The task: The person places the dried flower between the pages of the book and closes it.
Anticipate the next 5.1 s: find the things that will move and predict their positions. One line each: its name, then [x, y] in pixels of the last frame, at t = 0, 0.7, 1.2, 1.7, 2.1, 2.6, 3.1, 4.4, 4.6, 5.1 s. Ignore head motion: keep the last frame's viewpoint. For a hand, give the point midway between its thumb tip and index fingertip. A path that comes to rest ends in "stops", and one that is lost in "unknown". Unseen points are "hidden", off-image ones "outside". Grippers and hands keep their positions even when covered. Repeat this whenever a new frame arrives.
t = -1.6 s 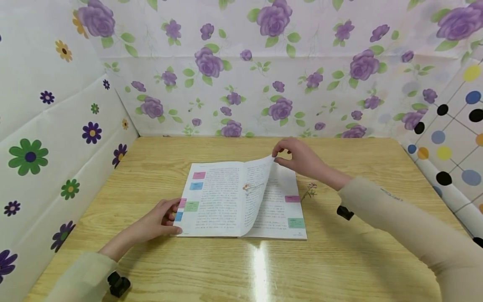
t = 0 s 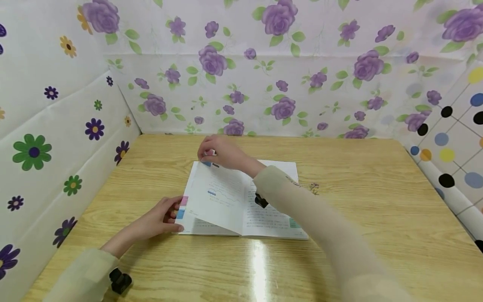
right hand: [198, 160] [190, 176] [192, 181] [196, 182] stops

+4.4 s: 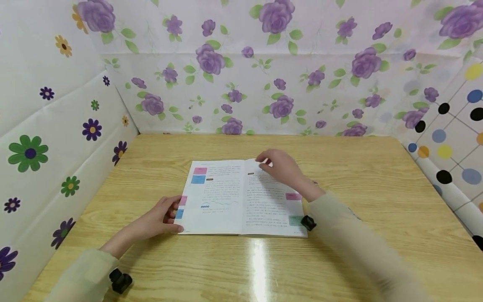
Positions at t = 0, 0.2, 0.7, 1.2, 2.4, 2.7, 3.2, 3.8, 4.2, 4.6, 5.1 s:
right hand: [255, 163] [270, 169] [297, 183] [301, 192] [301, 197] [304, 198] [308, 196] [316, 193] [323, 196] [324, 198] [325, 194]

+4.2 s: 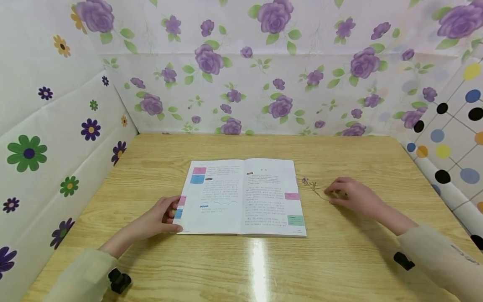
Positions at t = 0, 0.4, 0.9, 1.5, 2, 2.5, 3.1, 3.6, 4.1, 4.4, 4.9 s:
purple dried flower sprig: [313, 187] [313, 187] [312, 184] [310, 184] [313, 182] [310, 177] [300, 170] [277, 167] [264, 174] [260, 177] [259, 180]
right hand: [322, 196] [323, 197] [324, 194] [323, 193] [323, 193] [318, 190] [307, 178] [287, 179] [274, 183] [271, 185] [268, 189]

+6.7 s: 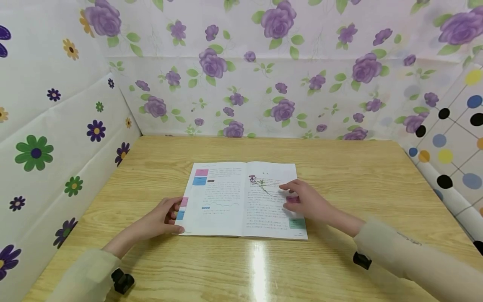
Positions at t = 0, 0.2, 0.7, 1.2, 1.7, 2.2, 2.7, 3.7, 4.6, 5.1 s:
illustrated paperback book: [244, 200] [244, 200] [244, 200] [244, 200] [244, 200] [243, 199] [243, 200] [243, 194] [249, 194] [258, 194]
left hand: [183, 210] [184, 210] [184, 210] [187, 210] [188, 213] [186, 206] [182, 203] [196, 169] [211, 143] [228, 135]
right hand: [278, 195] [284, 199] [295, 211] stops

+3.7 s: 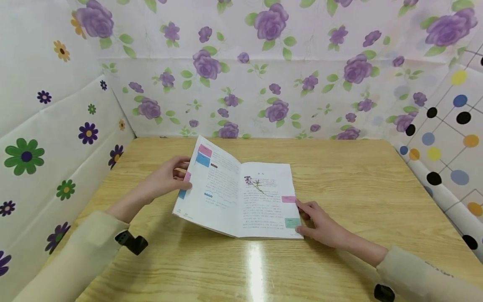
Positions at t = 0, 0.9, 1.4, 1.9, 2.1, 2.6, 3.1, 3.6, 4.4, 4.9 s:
illustrated paperback book: [239, 195] [244, 194] [254, 194] [266, 195] [266, 196] [267, 197] stops
left hand: [191, 170] [206, 144] [223, 136] [250, 136] [262, 140] [284, 158] [286, 164] [287, 169] stops

